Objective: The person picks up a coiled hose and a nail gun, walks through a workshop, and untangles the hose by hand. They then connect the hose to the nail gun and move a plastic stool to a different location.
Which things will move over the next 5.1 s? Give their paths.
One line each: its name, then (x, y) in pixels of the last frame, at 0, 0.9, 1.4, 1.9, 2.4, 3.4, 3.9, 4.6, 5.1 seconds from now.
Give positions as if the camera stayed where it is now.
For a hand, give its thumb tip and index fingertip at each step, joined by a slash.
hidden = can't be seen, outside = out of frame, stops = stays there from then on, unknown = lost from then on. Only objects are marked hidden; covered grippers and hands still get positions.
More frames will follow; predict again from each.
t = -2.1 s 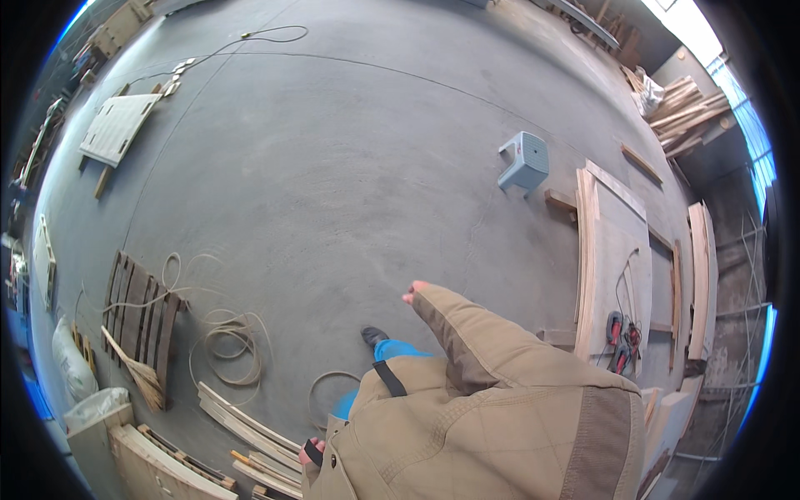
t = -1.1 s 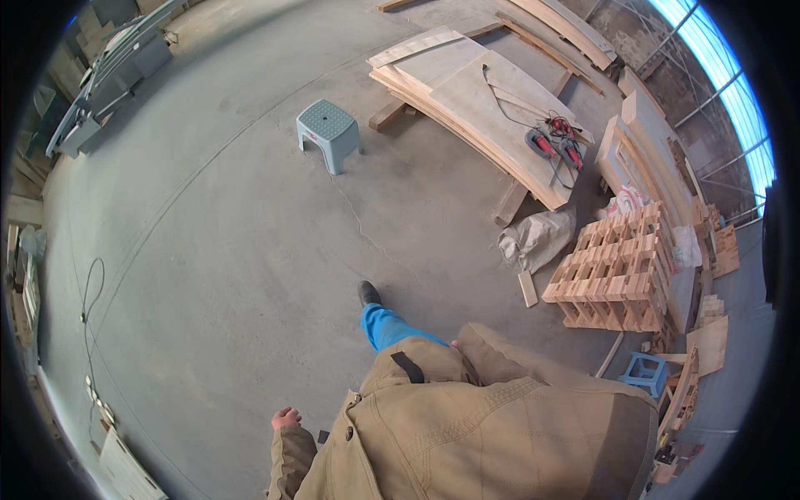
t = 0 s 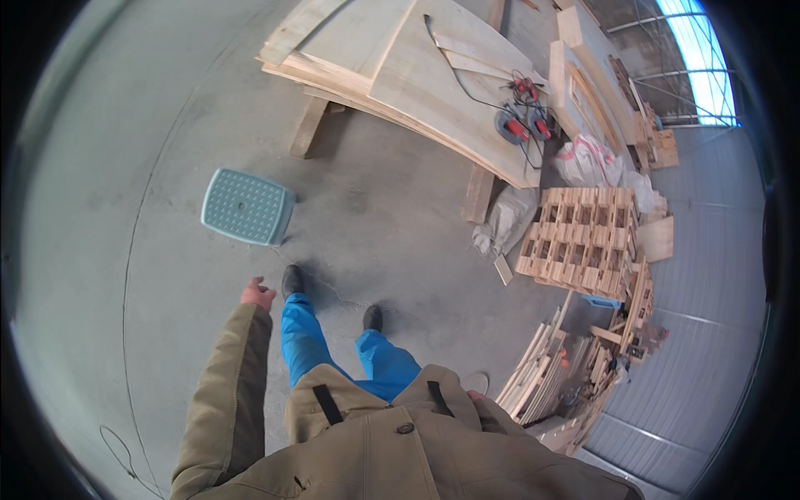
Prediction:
grey-green plastic stool: (248, 207) (249, 211) (356, 272) (405, 228) (421, 232) (579, 319) (595, 346) (619, 333) (620, 289)
left hand: (273, 292)/(261, 279) (253, 233)/(241, 222) (348, 291)/(338, 290) (383, 243)/(371, 247) (413, 236)/(408, 242) (579, 319)/(573, 319) (593, 344)/(589, 344) (621, 331)/(618, 332) (625, 285)/(623, 286)
right hand: (457, 401)/(460, 396) (419, 437)/(424, 434) (410, 409)/(414, 405) (431, 380)/(429, 381) (488, 384)/(485, 384) (619, 430)/(618, 419) (655, 425)/(663, 417) (663, 397)/(666, 393) (599, 366)/(595, 369)

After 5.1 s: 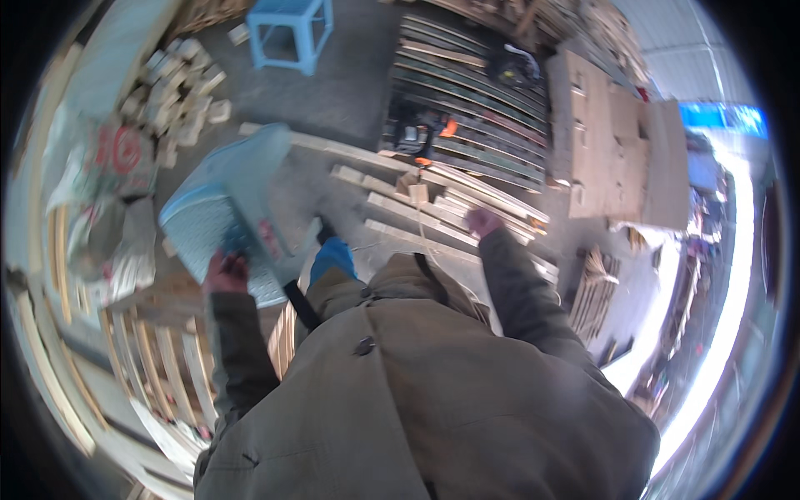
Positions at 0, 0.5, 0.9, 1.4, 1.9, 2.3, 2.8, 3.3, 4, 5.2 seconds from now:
grey-green plastic stool: (231, 219) (174, 161) (147, 93) (191, 43) (221, 21) (271, 29) (338, 38) (336, 37) (334, 58) (346, 78)
left hand: (217, 249)/(223, 255) (140, 174)/(147, 177) (119, 115)/(124, 120) (171, 36)/(171, 44) (191, 17)/(188, 26) (232, 15)/(225, 23) (312, 23)/(305, 29) (313, 20)/(305, 26) (306, 37)/(299, 47) (319, 73)/(316, 82)
right hand: (462, 225)/(467, 223) (376, 222)/(383, 225) (356, 171)/(367, 173) (286, 210)/(291, 222) (284, 220)/(288, 232) (313, 236)/(313, 247) (329, 249)/(334, 260) (318, 252)/(321, 263) (353, 292)/(351, 298) (432, 262)/(435, 266)

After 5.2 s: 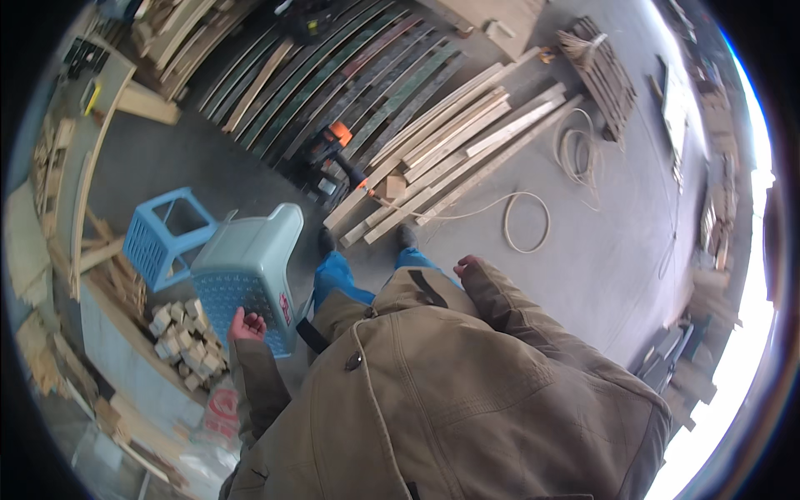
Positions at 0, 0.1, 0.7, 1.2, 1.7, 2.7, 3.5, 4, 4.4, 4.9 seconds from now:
grey-green plastic stool: (248, 278) (261, 290) (309, 335) (275, 345) (235, 349) (217, 358) (220, 359) (220, 362) (229, 364) (244, 366)
blue slotted plastic stool: (166, 237) (166, 237) (166, 237) (166, 237) (166, 237) (158, 243) (138, 209) (163, 213) stops
left hand: (237, 307)/(245, 313) (256, 325)/(264, 328) (316, 380)/(323, 380) (277, 357)/(282, 358) (246, 369)/(252, 369) (222, 383)/(228, 384) (224, 385)/(228, 386) (230, 384)/(235, 386) (235, 387)/(239, 393) (242, 386)/(246, 393)
right hand: (454, 271)/(461, 264) (467, 257)/(471, 251) (475, 223)/(477, 222) (474, 236)/(478, 235) (344, 212)/(353, 210) (174, 230)/(180, 223) (156, 156)/(164, 154) (240, 210)/(247, 216) (297, 255)/(309, 237) (326, 230)/(337, 217)

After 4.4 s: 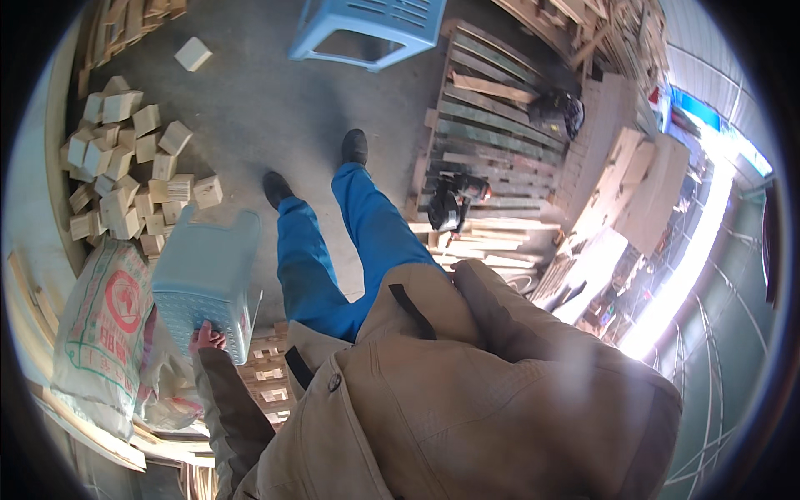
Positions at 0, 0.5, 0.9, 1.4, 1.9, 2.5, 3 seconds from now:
grey-green plastic stool: (206, 281) (216, 289) (220, 262) (215, 249) (231, 271) (252, 301) (249, 336)
black and orange nail gun: (455, 201) (455, 201) (455, 201) (454, 203) (460, 189) (355, 108) (198, 61)
left hand: (204, 321)/(205, 333) (207, 320)/(206, 329) (206, 305)/(204, 316) (205, 297)/(201, 299) (228, 315)/(223, 323) (261, 332)/(265, 335) (274, 351)/(274, 358)
right hand: (441, 274)/(449, 265) (440, 257)/(446, 251) (454, 234)/(466, 232) (454, 217)/(460, 214) (465, 211)/(469, 210) (391, 123)/(388, 98) (197, 67)/(187, 51)

